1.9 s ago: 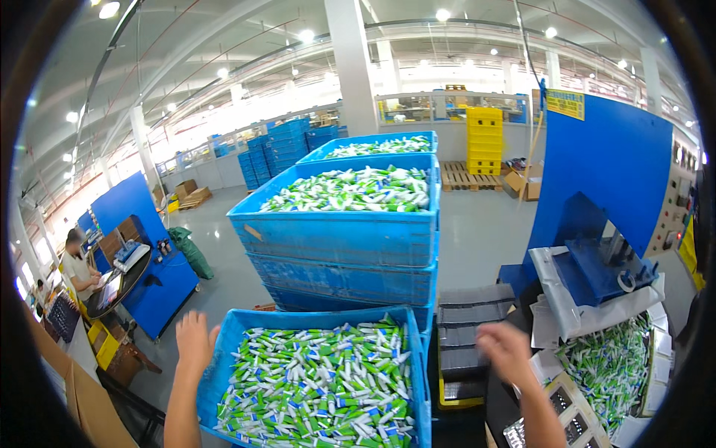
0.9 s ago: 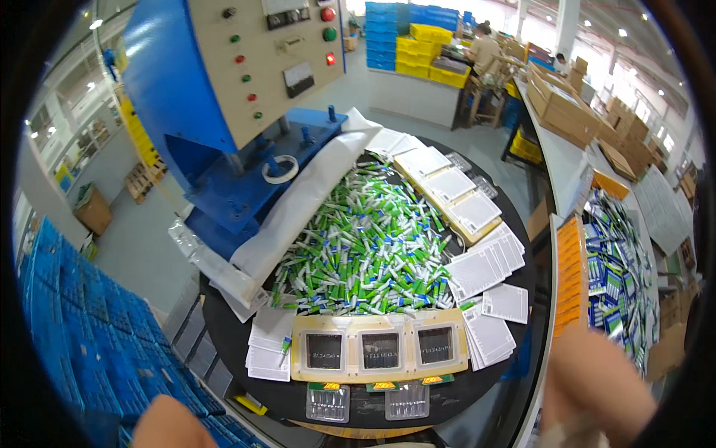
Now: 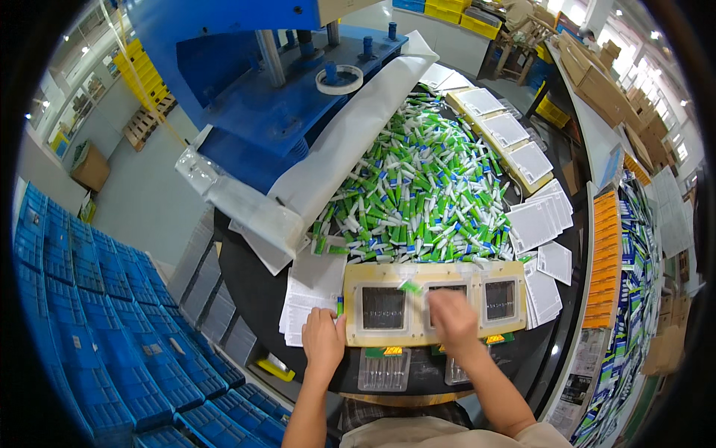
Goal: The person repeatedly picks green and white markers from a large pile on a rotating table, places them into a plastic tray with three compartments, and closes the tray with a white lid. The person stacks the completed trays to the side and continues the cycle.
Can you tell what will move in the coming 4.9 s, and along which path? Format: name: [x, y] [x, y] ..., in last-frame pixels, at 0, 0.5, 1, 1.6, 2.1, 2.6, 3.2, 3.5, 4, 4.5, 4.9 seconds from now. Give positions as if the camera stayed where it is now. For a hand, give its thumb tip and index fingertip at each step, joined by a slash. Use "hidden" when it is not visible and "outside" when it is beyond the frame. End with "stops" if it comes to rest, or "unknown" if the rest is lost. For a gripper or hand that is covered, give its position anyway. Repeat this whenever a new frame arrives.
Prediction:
green and white tube: [412, 289] [368, 303] stops
green and white tube: [340, 308] [335, 310] [378, 303] stops
green and white tube: hidden hidden [407, 271] [385, 305] stops
green and white tube: hidden hidden hidden hidden hidden [427, 287] [396, 305] stops
green and white tube: hidden hidden hidden hidden hidden [332, 273] [348, 316] [407, 311] [403, 300] stops
green and white tube: hidden hidden hidden hidden hidden hidden hidden hidden [422, 247] [449, 289] [434, 305]
left hand: [343, 320]/[333, 319] [342, 321]/[333, 315] [387, 322]/[384, 311] [382, 336]/[383, 310] [323, 248]/[315, 238] [336, 271]/[331, 261] [346, 318]/[350, 311] [401, 337]/[409, 326] [403, 332]/[405, 319] [404, 333]/[400, 310] [400, 244]/[389, 239]
right hand: [432, 305]/[431, 296] [368, 290]/[378, 279] [405, 274]/[407, 261] [396, 328]/[390, 313] [387, 229]/[392, 223] [435, 293]/[437, 285] [403, 338]/[396, 323] [432, 275]/[431, 270] [412, 245]/[421, 251] [450, 298]/[453, 294] [430, 324]/[437, 313]

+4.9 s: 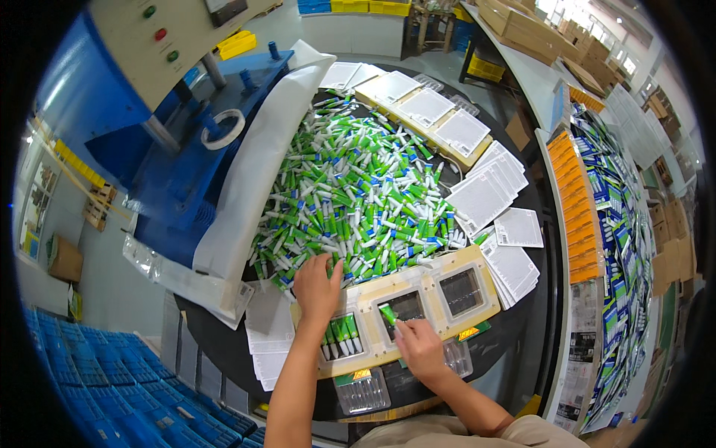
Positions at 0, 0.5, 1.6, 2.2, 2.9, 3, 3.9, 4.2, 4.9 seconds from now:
green and white tube: hidden [337, 256] [396, 318] stops
green and white tube: hidden [428, 258] [406, 315] stops
green and white tube: hidden hidden [395, 250] [416, 312] stops
green and white tube: hidden hidden hidden hidden [422, 245] [418, 231] [420, 311] [422, 313] [415, 309]
left hand: [341, 266]/[329, 263] [341, 260]/[329, 262] [415, 339]/[418, 326] [420, 342]/[410, 328] [395, 310]/[390, 295] [356, 266]/[347, 251] [376, 345]/[374, 334] [379, 343]/[376, 332] [382, 343]/[378, 332]
right hand: [396, 336]/[398, 324] [427, 272]/[428, 258] [393, 256]/[403, 254] [423, 332]/[414, 317] [424, 248]/[422, 246] [419, 253]/[422, 247] [427, 332]/[422, 317] [433, 336]/[425, 320] [422, 327]/[419, 318]

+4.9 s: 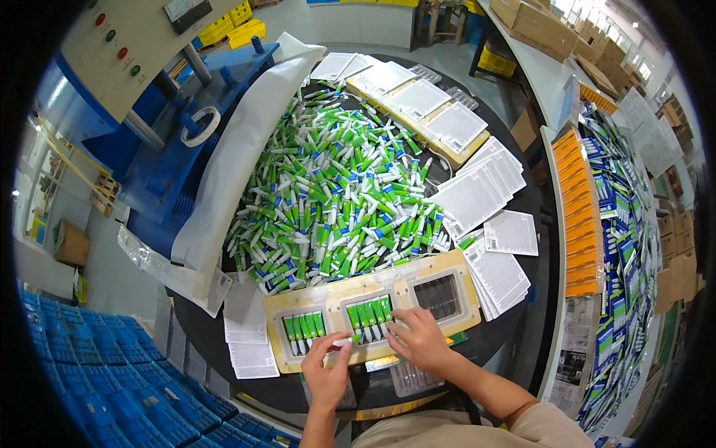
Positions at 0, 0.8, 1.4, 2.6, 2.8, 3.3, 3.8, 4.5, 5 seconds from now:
green and white tube: [347, 340] [420, 299] stops
green and white tube: hidden [452, 304] [429, 298] stops
green and white tube: hidden hidden [398, 232] [437, 295] stops
green and white tube: hidden hidden [423, 236] [450, 301] [446, 291] stops
green and white tube: hidden hidden hidden [419, 247] [419, 241] [490, 291] [465, 298] [451, 286] [456, 297]
left hand: [348, 344]/[345, 333] [427, 332]/[427, 315] [403, 238]/[390, 231] [448, 327]/[457, 313] [448, 315]/[453, 300] [443, 321]/[452, 302] [439, 333]/[436, 305] [444, 333]/[440, 298] [444, 331]/[440, 293]
right hand: [395, 332]/[391, 322] [457, 314]/[460, 305] [423, 248]/[427, 243] [417, 241]/[426, 237] [417, 238]/[425, 236] [487, 300]/[489, 289] [462, 317]/[459, 303] [447, 311]/[446, 295] [513, 275]/[508, 255]

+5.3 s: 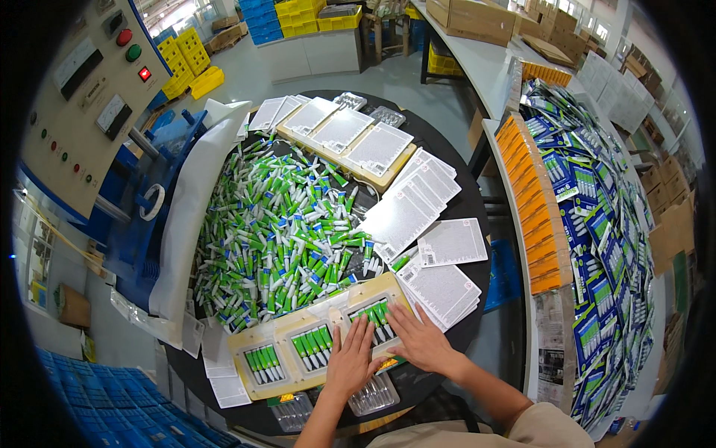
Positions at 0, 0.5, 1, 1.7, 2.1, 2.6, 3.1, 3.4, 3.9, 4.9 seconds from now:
white backing card: [452, 242] [449, 241] [448, 281] [327, 362] [328, 338] [324, 337] [322, 346] stops
white backing card: [217, 351] [217, 351] [217, 351] [226, 339] [223, 338] [276, 367] [273, 364] [267, 364] stops
white backing card: [444, 291] [444, 291] [444, 291] [444, 291] [444, 291] [444, 291] [444, 291] [444, 291] [431, 284] [383, 314]
left hand: [387, 357]/[370, 323] [398, 353]/[385, 318] [272, 384]/[255, 373] [236, 367]/[227, 354] [234, 358]/[224, 342] [289, 399]/[281, 380] [300, 397]/[280, 376] [303, 366]/[282, 340] [358, 376]/[335, 346] [354, 371]/[337, 344]
right hand: [391, 348]/[389, 313] [486, 256]/[471, 232] [486, 289]/[478, 279] [343, 395]/[330, 382] [341, 376]/[329, 361] [337, 376]/[326, 359] [335, 388]/[323, 366] [314, 361]/[305, 333] [457, 312]/[444, 295] [383, 348]/[379, 323]

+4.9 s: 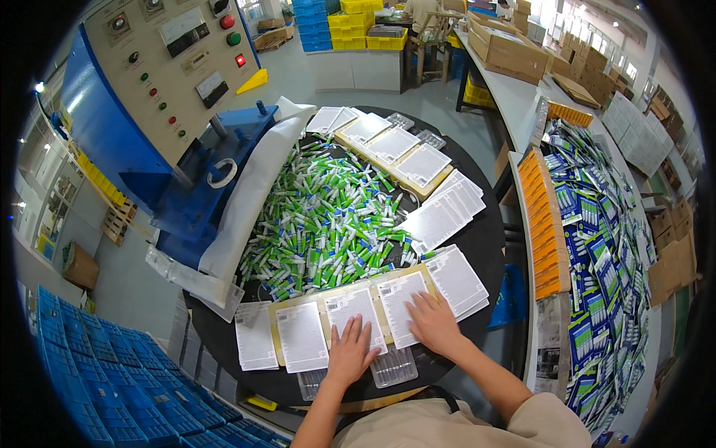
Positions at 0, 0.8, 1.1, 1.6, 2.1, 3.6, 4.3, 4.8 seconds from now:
sealed blister pack with white back: [423, 165] [423, 165] [423, 165] [423, 165] [423, 165] [354, 321] hidden hidden
sealed blister pack with white back: [393, 144] [393, 144] [393, 144] [393, 144] [368, 312] [371, 334] hidden hidden
sealed blister pack with white back: [365, 128] [365, 128] [365, 128] [365, 128] [365, 128] [359, 344] hidden hidden
clear plastic blister tray: hidden hidden hidden hidden [363, 374] hidden [337, 370] [337, 372]
clear plastic blister tray: hidden hidden hidden hidden [422, 349] hidden [394, 360] [396, 362]
left hand: [378, 350]/[367, 323] [266, 368]/[268, 362] [248, 411]/[253, 403] [292, 423]/[305, 409] [209, 376]/[224, 360] [373, 332]/[375, 310] [351, 394]/[346, 386] [349, 389]/[349, 387]
right hand: [407, 331]/[407, 308] [499, 252]/[496, 253] [498, 279]/[494, 282] [478, 278]/[470, 257] [370, 346]/[365, 330] [416, 346]/[415, 342] [393, 386]/[395, 375] [398, 381]/[399, 378]

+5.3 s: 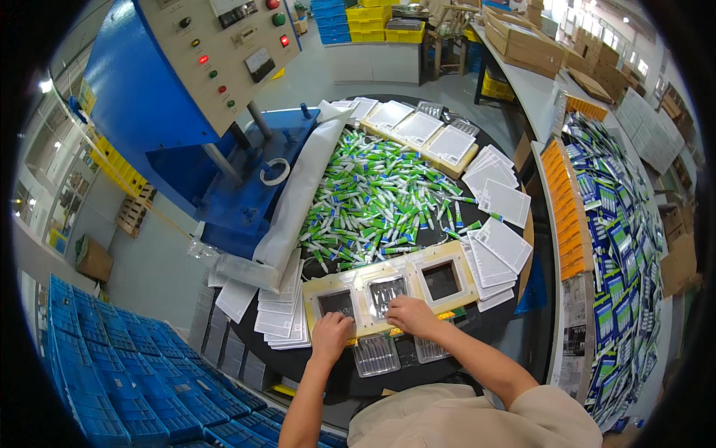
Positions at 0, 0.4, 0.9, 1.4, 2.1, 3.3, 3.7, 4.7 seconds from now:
clear plastic blister tray: [433, 345] [433, 345] [434, 255] [437, 280] [436, 280] [442, 277] stops
green and white tube: hidden hidden hidden hidden hidden hidden [329, 255] [321, 312]
left hand: [348, 326]/[351, 320] [386, 342]/[383, 332] [404, 337]/[394, 318] [450, 340]/[448, 324] [446, 326]/[441, 303] [344, 272]/[346, 261] [330, 262]/[329, 252] [324, 320]/[317, 302]
right hand: [389, 320]/[387, 316] [394, 316]/[391, 310] [449, 267]/[446, 265] [442, 302]/[439, 298] [439, 298]/[436, 298] [418, 288]/[415, 282] [367, 289]/[356, 281] [358, 258]/[358, 255]

